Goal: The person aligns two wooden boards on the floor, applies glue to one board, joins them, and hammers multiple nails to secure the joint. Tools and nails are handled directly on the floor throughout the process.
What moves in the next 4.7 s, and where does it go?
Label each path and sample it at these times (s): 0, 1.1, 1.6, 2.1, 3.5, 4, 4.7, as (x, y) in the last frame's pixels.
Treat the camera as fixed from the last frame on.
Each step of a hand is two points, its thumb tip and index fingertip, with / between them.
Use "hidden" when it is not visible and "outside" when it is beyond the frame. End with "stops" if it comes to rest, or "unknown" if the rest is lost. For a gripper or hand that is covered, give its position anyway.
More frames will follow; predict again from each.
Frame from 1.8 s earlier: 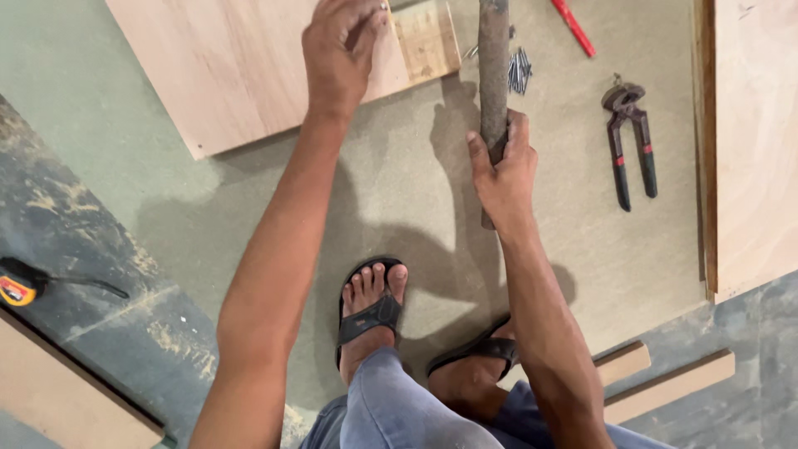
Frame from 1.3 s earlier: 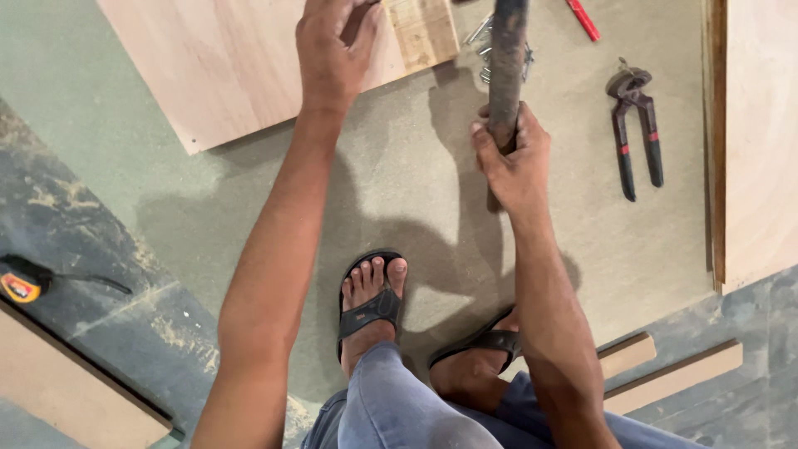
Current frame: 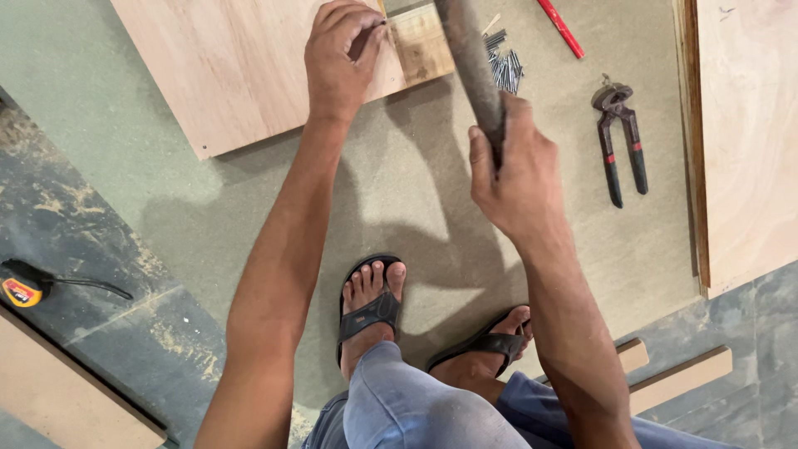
ball-peen hammer: (471, 56) (444, 70) (617, 60) (579, 58) (262, 112) (258, 123) (225, 117)
steel nail: (385, 22) (378, 35) (381, 45) stops
left hand: (384, 29)/(379, 22) (384, 33)/(378, 28) (475, 52)/(480, 37) (478, 51)/(477, 36) (191, 115)/(183, 110) stops
right hand: (479, 133)/(498, 101) (455, 136)/(478, 117) (577, 90)/(581, 93) (538, 118)/(538, 119) (281, 165)/(291, 164) (282, 173)/(292, 165) (275, 198)/(281, 162)

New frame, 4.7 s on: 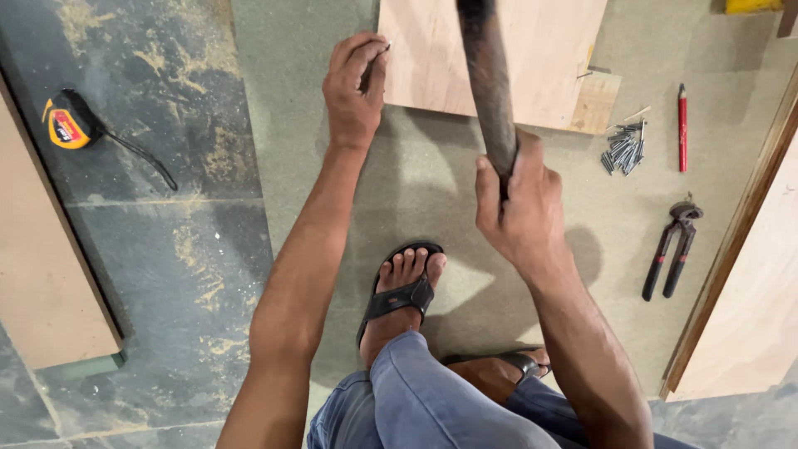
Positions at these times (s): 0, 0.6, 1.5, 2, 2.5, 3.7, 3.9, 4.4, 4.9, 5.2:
ball-peen hammer: (489, 77) (465, 97) (538, 111) (676, 191) (674, 192) (565, 156) (564, 153) (541, 164) (536, 165) (623, 255)
left hand: (383, 56)/(383, 49) (380, 61)/(380, 54) (387, 77)/(365, 55) (591, 170)/(597, 166) (601, 180)/(613, 166) (496, 102)/(496, 94) (496, 106)/(496, 97) (494, 108)/(494, 100) stops
right hand: (487, 166)/(512, 139) (465, 170)/(487, 149) (520, 163)/(527, 158) (634, 211)/(630, 217) (630, 221)/(624, 223) (545, 196)/(547, 199) (549, 201)/(557, 196) (542, 215)/(561, 204) (534, 220)/(553, 209) (560, 237)/(560, 253)

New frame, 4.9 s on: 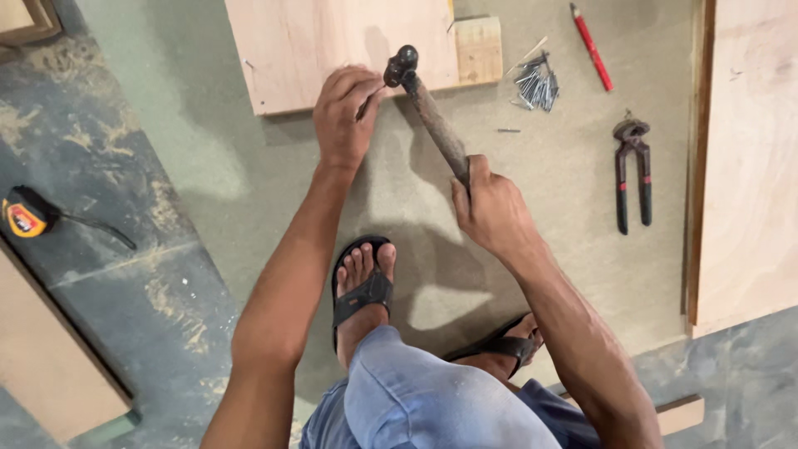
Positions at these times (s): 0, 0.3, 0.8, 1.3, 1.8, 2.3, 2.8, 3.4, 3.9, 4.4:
ball-peen hammer: (436, 127) (541, 193) (549, 96) (599, 98) (458, 89) (438, 97) (399, 110) (382, 133) (387, 117) (532, 99)
steel nail: (509, 130) (509, 130) (509, 130) (512, 127) (326, 95) (321, 82) (324, 86) (324, 91) stops
left hand: (386, 84)/(379, 78) (384, 87)/(380, 79) (435, 111)/(431, 85) (491, 142)/(506, 125) (331, 101)/(326, 92) (326, 87)/(319, 82) (329, 90)/(325, 85) (330, 94)/(325, 89) (329, 92)/(323, 87) (448, 135)/(447, 115)
right hand: (452, 181)/(469, 166) (476, 191)/(480, 208) (526, 138)/(535, 137) (562, 139)/(562, 145) (442, 140)/(450, 140) (428, 148)/(435, 150) (417, 172)/(430, 146) (409, 186)/(423, 168) (404, 170)/(419, 154) (507, 137)/(512, 139)

